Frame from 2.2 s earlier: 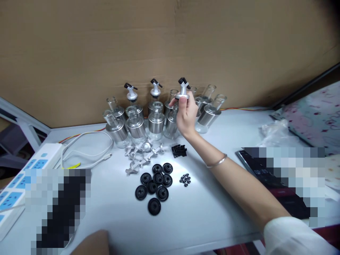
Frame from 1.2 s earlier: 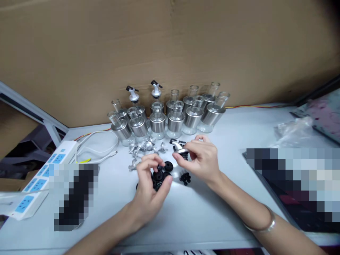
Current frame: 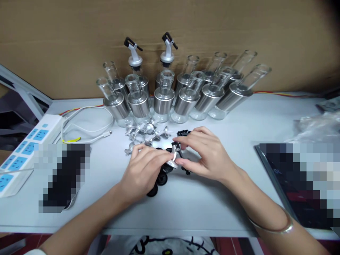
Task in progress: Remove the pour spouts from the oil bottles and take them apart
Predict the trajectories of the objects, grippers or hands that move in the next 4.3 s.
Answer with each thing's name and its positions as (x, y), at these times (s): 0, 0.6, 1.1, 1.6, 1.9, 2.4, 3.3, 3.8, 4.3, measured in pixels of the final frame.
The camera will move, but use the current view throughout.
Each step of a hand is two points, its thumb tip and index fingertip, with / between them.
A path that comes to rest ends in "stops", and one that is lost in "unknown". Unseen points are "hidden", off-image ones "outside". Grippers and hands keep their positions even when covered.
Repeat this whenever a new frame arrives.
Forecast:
silver pour spout body: (173, 160) (172, 159) (172, 163) (172, 158) (167, 160) (168, 163) (172, 170) (176, 176) (170, 178)
black spout lever: (177, 149) (177, 148) (180, 153) (183, 152) (178, 157) (178, 156) (179, 160) (180, 162) (196, 133)
black ribbed spout stopper: hidden hidden (165, 169) (164, 164) (160, 163) (161, 168) (166, 177) (170, 185) (162, 186)
left hand: (159, 160)/(173, 158) (159, 158)/(169, 156) (158, 159)/(169, 159) (172, 170)/(169, 151) (176, 170)/(165, 148) (179, 178)/(162, 161) (181, 180)/(166, 172) (185, 193)/(168, 179) (174, 190)/(168, 176)
right hand: (173, 158)/(174, 146) (174, 154)/(171, 146) (171, 166)/(177, 156) (170, 160)/(181, 152) (166, 168)/(177, 153) (167, 165)/(178, 156) (173, 165)/(176, 158) (181, 173)/(176, 162) (199, 127)/(200, 139)

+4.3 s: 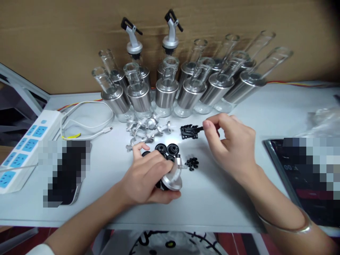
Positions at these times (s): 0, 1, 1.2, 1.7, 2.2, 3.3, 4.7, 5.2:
silver pour spout body: (174, 177) (179, 183) (179, 183) (179, 182) (180, 182) (171, 171) hidden hidden
small black spout cap: (178, 156) (183, 162) (183, 162) (183, 162) (184, 162) (180, 157) hidden hidden
black ribbed spout stopper: (166, 186) (171, 190) (171, 191) (171, 190) (172, 190) (164, 178) hidden hidden
left hand: (180, 190)/(172, 174) (185, 193)/(174, 177) (185, 195)/(174, 178) (187, 192)/(176, 176) (188, 194)/(178, 177) (169, 178)/(173, 170) unknown
right hand: (206, 121)/(207, 134) (214, 129)/(201, 126) (214, 128)/(200, 124) (215, 131)/(200, 126) (210, 129)/(195, 122) (210, 126)/(197, 122) (189, 248)/outside unknown

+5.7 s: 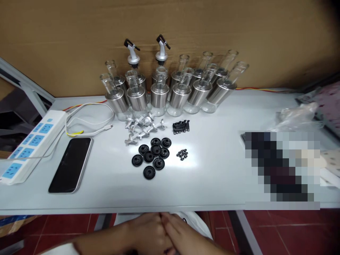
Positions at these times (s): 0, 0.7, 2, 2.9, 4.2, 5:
silver pour spout body: hidden (166, 140) (171, 144) (165, 149) (169, 149) (165, 143)
black ribbed spout stopper: hidden (158, 141) (165, 150) (160, 156) hidden hidden
left hand: (179, 246)/(165, 241) (162, 150)/(162, 137) (164, 155)/(165, 142) (167, 158)/(166, 149) (168, 158)/(168, 151) (162, 150)/(164, 145)
right hand: (155, 240)/(150, 222) (160, 149)/(167, 142) (175, 138)/(173, 142) (170, 145)/(168, 142) (176, 138)/(177, 148) (184, 133)/(183, 134)

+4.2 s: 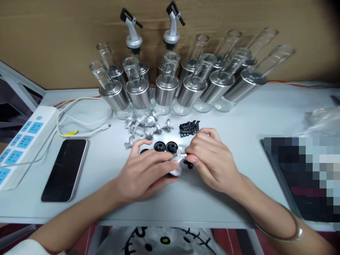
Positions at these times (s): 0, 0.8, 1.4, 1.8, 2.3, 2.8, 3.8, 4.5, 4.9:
silver pour spout body: (177, 164) (172, 155) stops
small black spout cap: hidden (195, 138) (191, 151) (190, 155) hidden hidden hidden hidden hidden
left hand: (176, 175)/(176, 167) (169, 163)/(171, 159) stops
right hand: (188, 154)/(187, 162) (195, 140)/(194, 141) (195, 150)/(189, 153) (197, 152)/(188, 158) (181, 161)/(186, 156) (189, 152)/(190, 159) (195, 164)/(188, 158) (190, 168)/(182, 158) (189, 167)/(183, 161)

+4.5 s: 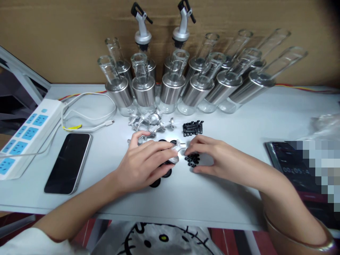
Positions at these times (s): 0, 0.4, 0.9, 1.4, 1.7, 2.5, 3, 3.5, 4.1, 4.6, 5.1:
silver pour spout body: (175, 154) (175, 154) (175, 154) (174, 154) (172, 156) (182, 166) (174, 165) (172, 160) (170, 164) (173, 163) (174, 165)
black ribbed spout stopper: hidden hidden hidden hidden hidden (192, 167) (184, 165) (181, 160) (178, 164) (181, 162) (182, 166)
left hand: (172, 161)/(175, 155) (172, 160)/(176, 156) (171, 160)/(175, 155) (173, 162)/(174, 155) (175, 164)/(170, 158) (181, 175)/(182, 158) (182, 178)/(179, 156) (181, 174)/(177, 151) (182, 171)/(172, 156) (187, 173)/(173, 153) (187, 180)/(173, 154)
right hand: (193, 167)/(184, 157) (191, 166)/(185, 160) (187, 162)/(187, 162) (187, 164)/(185, 161) (185, 154)/(184, 150) (176, 185)/(187, 160) (174, 176)/(184, 164) (176, 166)/(177, 158) (174, 168)/(177, 162) (177, 167)/(180, 161) (178, 171)/(182, 167)

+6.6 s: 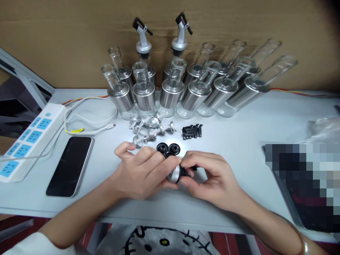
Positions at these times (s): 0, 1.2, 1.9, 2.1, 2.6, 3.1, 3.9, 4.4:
silver pour spout body: (174, 174) (169, 164) (169, 163) (170, 165) (168, 158) (166, 155) (143, 129) (142, 130)
black ribbed spout stopper: (182, 173) (176, 165) (179, 162) (179, 163) (178, 158) (179, 157) (191, 143) (180, 176)
left hand: (180, 182)/(174, 157) (178, 175)/(170, 154) (176, 171)/(173, 152) (176, 169)/(174, 153) (177, 168)/(171, 148) (172, 163)/(169, 146) (145, 130)/(143, 124) (147, 130)/(146, 125)
right hand: (176, 176)/(184, 179) (181, 168)/(179, 171) (181, 169)/(184, 154) (180, 162)/(180, 164) (183, 163)/(182, 164) (183, 161)/(181, 155) (192, 147)/(195, 142) (185, 179)/(177, 179)

